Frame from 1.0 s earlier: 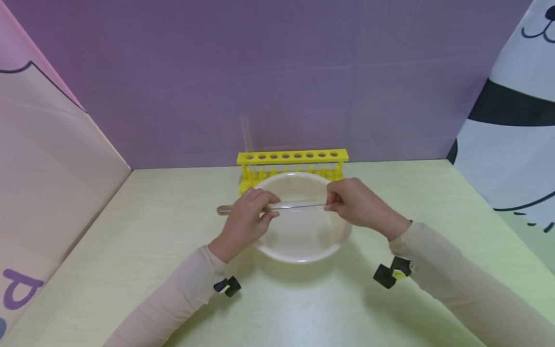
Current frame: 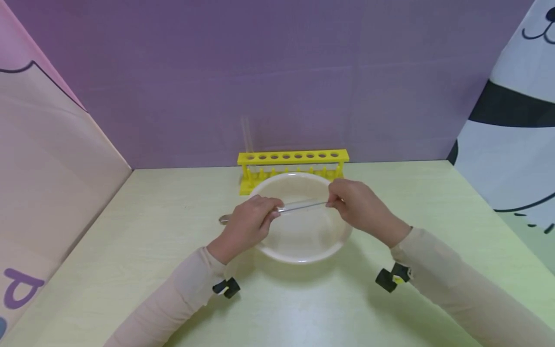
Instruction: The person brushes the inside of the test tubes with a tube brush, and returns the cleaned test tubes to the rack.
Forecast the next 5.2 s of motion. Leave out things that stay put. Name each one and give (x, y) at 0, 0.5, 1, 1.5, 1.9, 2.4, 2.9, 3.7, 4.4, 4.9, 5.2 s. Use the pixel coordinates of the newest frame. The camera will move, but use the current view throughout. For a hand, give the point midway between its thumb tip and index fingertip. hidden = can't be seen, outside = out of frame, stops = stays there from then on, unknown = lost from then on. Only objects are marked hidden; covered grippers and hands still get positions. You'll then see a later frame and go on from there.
wire tube brush with brown bristles: (282, 210) (283, 211) (286, 211) (290, 210) (295, 209) (303, 209) (310, 207) (320, 205) (330, 203) (334, 201) (335, 201)
left hand: (283, 210) (284, 211) (286, 213) (285, 215) (285, 216) (283, 218) (281, 219) (279, 220) (275, 221) (271, 219) (267, 219)
right hand: (330, 206) (334, 201) (337, 192) (341, 190) (350, 188) (358, 189) (364, 190) (379, 190) (392, 188) (398, 186) (399, 186)

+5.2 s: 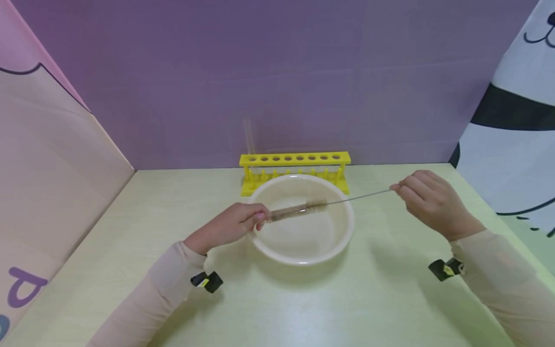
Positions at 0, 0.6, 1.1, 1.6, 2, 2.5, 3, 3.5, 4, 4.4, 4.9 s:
clear glass test tube: (260, 218) (255, 218) (251, 217) (249, 217) (246, 217) (243, 216) stops
wire tube brush with brown bristles: (336, 202) (341, 201) (345, 200) (346, 199) (348, 199) (349, 198) (353, 195) (355, 195) (352, 196) stops
left hand: (268, 220) (265, 219) (262, 219) (257, 220) (255, 220) (251, 220) (247, 219) (247, 218) (251, 217) stops
right hand: (400, 188) (406, 189) (412, 190) (413, 190) (414, 190) (417, 189) (423, 188) (425, 189) (421, 189) (421, 190) (415, 192)

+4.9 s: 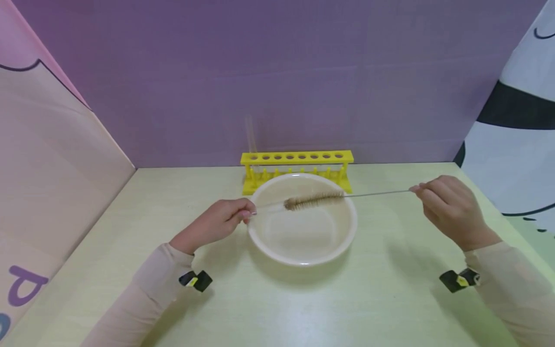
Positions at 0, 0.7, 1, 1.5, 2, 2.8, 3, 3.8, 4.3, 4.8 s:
clear glass test tube: (245, 212) (247, 213) (248, 210) (249, 208) (251, 208) (251, 207) (251, 206) (257, 207) (260, 208) (264, 208)
wire tube brush with brown bristles: (350, 196) (343, 200) (339, 198) (335, 202) (334, 206) (331, 211) (328, 208) (321, 205) (315, 205) (308, 206)
left hand: (254, 215) (257, 216) (257, 213) (259, 210) (260, 209) (263, 208) (263, 207) (269, 209) (274, 210) (281, 210)
right hand: (419, 192) (407, 193) (402, 193) (396, 203) (397, 207) (393, 212) (392, 210) (382, 204) (375, 204) (367, 203)

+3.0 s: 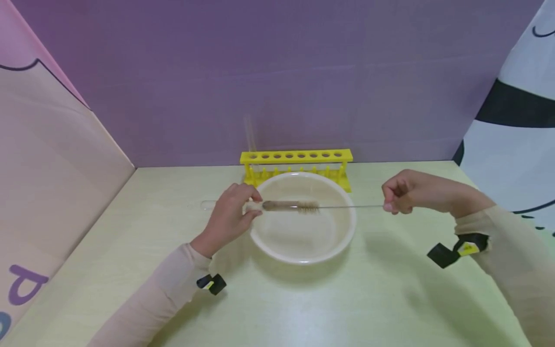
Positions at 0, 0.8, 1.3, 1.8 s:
clear glass test tube: (251, 205) (257, 206) (259, 207) (264, 207)
wire tube brush with brown bristles: (328, 207) (320, 204) (315, 204) (307, 205)
left hand: (263, 206) (269, 208) (273, 209) (281, 209)
right hand: (391, 209) (382, 202) (374, 202) (367, 202)

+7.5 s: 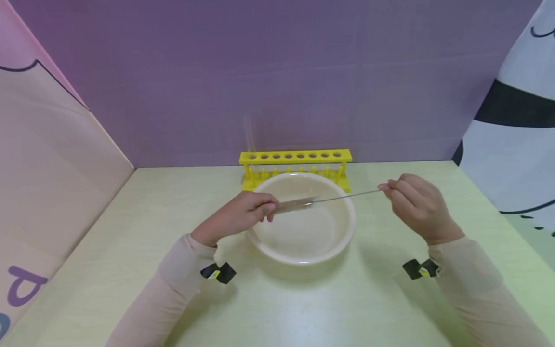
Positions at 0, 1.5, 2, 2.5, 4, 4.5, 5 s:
clear glass test tube: (265, 210) (253, 210) (249, 210) (245, 210) (241, 191) (254, 169) (263, 145)
wire tube brush with brown bristles: (327, 200) (335, 198) (340, 199) (344, 198) (343, 205) (338, 208) (333, 210)
left hand: (279, 210) (260, 211) (256, 212) (253, 212) (244, 192) (256, 176) (266, 151)
right hand: (389, 189) (403, 192) (409, 193) (414, 192) (399, 199) (387, 200) (380, 200)

